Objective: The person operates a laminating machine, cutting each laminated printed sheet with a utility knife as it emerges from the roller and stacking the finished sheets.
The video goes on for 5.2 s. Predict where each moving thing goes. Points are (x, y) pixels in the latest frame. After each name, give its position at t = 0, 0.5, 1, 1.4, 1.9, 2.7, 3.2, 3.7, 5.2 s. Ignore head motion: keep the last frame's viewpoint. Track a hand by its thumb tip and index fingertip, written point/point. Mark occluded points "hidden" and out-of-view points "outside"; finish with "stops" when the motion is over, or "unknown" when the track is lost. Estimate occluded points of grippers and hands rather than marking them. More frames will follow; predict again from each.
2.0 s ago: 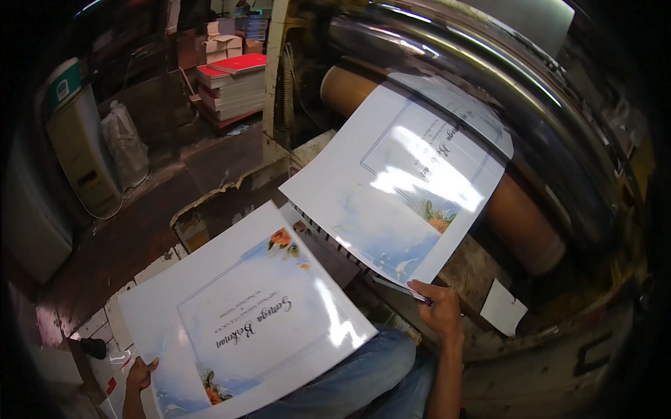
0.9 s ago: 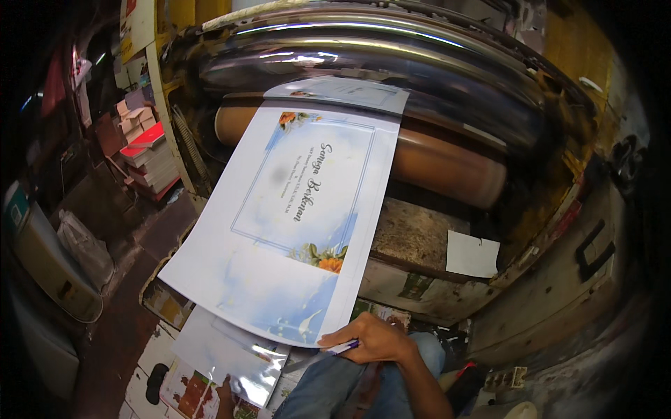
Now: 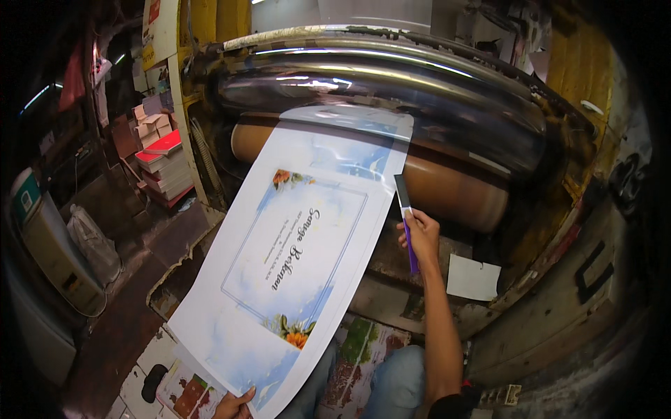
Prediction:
purple-handled utility knife: (407, 218) (398, 204) (390, 197) (376, 247) (379, 284) (456, 405) (468, 412) (431, 343) (380, 229)
laminated blue floral printed sheet: (278, 278) (278, 287) (255, 317) (271, 331) (284, 333) (358, 376) stops
laminated blue floral printed sheet: (338, 150) (338, 150) (338, 147) (339, 198) (365, 225) (336, 248) (335, 269) (297, 267) (289, 307)
left hand: (250, 392)/(246, 377) (242, 402)/(243, 395) (221, 399)/(218, 391) (251, 384)/(248, 380) (268, 374)/(262, 376) (311, 305)/(312, 298) (308, 335)/(308, 327) (264, 335)/(263, 331) (246, 386)/(238, 378)
right hand: (409, 213)/(405, 212) (406, 202)/(398, 183) (383, 204)/(382, 197) (364, 249)/(365, 246) (377, 287)/(377, 279) (455, 408)/(457, 398) (468, 413)/(469, 406) (430, 345)/(429, 342) (390, 233)/(380, 222)

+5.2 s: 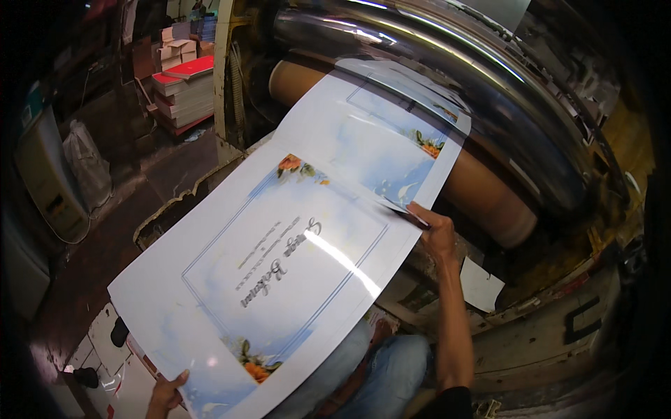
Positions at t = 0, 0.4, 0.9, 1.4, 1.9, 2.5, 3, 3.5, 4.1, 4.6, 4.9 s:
purple-handled utility knife: (407, 215) (371, 254) (322, 306) (292, 345) (289, 364) (251, 382) (239, 397) (255, 342) (346, 269) (368, 228) (377, 207)
laminated blue floral printed sheet: (262, 283) (210, 310) (222, 296) (221, 296) (207, 302) (116, 322) (116, 322) (116, 322) hidden hidden hidden
laminated blue floral printed sheet: (372, 136) (313, 177) (242, 220) (210, 271) (193, 242) (117, 268) (159, 271) (220, 262) (242, 268) (261, 269) (256, 269)
left hand: (185, 376)/(182, 360) (167, 366)/(165, 358) (191, 340)/(188, 341) (203, 347)/(182, 345) (215, 353)/(196, 326) (109, 247)/(116, 232) (181, 337)/(188, 324) (207, 341)/(206, 330) (193, 342)/(194, 336) (186, 348)/(188, 338) (190, 346)/(190, 335)
right hand: (419, 224)/(411, 205) (371, 256)/(369, 240) (322, 307)/(314, 292) (293, 342)/(281, 328) (287, 359)/(275, 344) (268, 391)/(244, 371) (246, 398)/(234, 386) (257, 350)/(258, 336) (342, 272)/(344, 265) (369, 224)/(369, 225) (390, 201)/(389, 182)

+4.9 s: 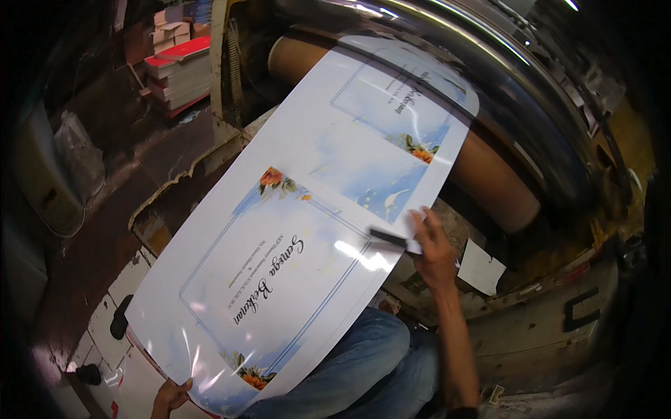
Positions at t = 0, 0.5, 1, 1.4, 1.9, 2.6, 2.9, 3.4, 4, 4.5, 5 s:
purple-handled utility knife: (411, 246) (401, 258) (445, 307) (470, 402) hidden hidden hidden (560, 188) (522, 183) (494, 194) (472, 222)
laminated blue floral printed sheet: (257, 293) (222, 304) (254, 291) (176, 345) (176, 345) hidden hidden hidden hidden hidden hidden
laminated blue floral printed sheet: (372, 136) (373, 153) (430, 131) (412, 139) (382, 183) (372, 189) (380, 208) (327, 220) (305, 253) (236, 288) (254, 268)
laminated blue floral printed sheet: hidden hidden hidden hidden hidden (558, 83) (558, 83) (558, 83) (558, 83) (534, 86) (507, 118)
left hand: (192, 383)/(190, 368) (171, 368)/(168, 358) (213, 325)/(191, 314) (313, 283)/(308, 243) (300, 369)/(267, 320) (269, 407)/(243, 361) (258, 418)/(240, 379) outside/(215, 401) outside outside/(154, 418) (215, 331)/(208, 325)
right hand: (425, 240)/(428, 219) (411, 269)/(399, 249) (455, 318)/(449, 289) (485, 399)/(475, 387) unknown

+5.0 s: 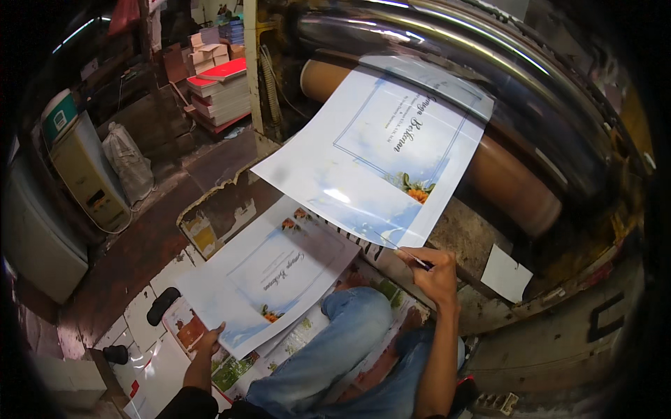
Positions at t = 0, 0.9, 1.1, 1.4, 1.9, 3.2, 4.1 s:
purple-handled utility knife: (411, 259) (398, 290) (390, 298) (404, 262) (494, 149) (487, 148) (385, 223)
laminated blue floral printed sheet: (267, 278) (256, 286) (243, 264) (243, 264) hidden hidden hidden
laminated blue floral printed sheet: (377, 157) (406, 143) (389, 148) (373, 167) (367, 183) (352, 222) (269, 275)
laminated blue floral printed sheet: hidden hidden hidden (436, 85) (436, 85) (436, 85) (368, 154)
left hand: (225, 323)/(223, 319) (294, 328)/(274, 294) (286, 257)/(313, 244) (317, 275)/(308, 261) (313, 299)/(306, 289) (289, 336)/(283, 327) (224, 325)/(223, 319)
right hand: (408, 255)/(408, 248) (390, 298)/(379, 283) (389, 306)/(377, 295) (423, 267)/(405, 263) (495, 143)/(490, 148) (492, 144)/(492, 128) (392, 233)/(384, 215)

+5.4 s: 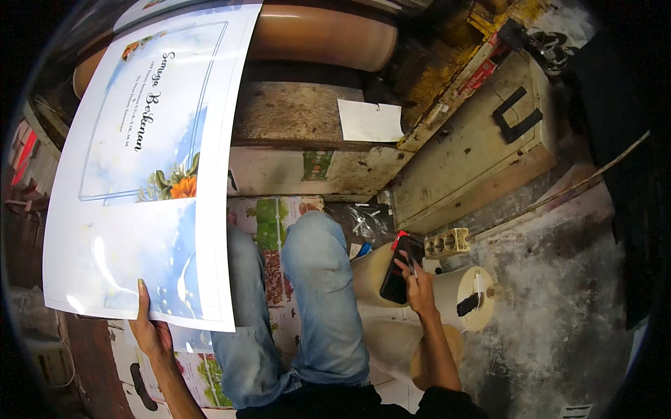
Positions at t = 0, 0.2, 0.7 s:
purple-handled utility knife: (411, 267) (427, 274) (478, 245)
laminated blue floral printed sheet: (147, 173) (151, 188) (157, 212)
left hand: (141, 290)/(142, 277) (154, 316)/(154, 302) (184, 351)/(183, 339)
right hand: (410, 271)/(406, 250) (428, 276)/(427, 254) (472, 245)/(467, 234)

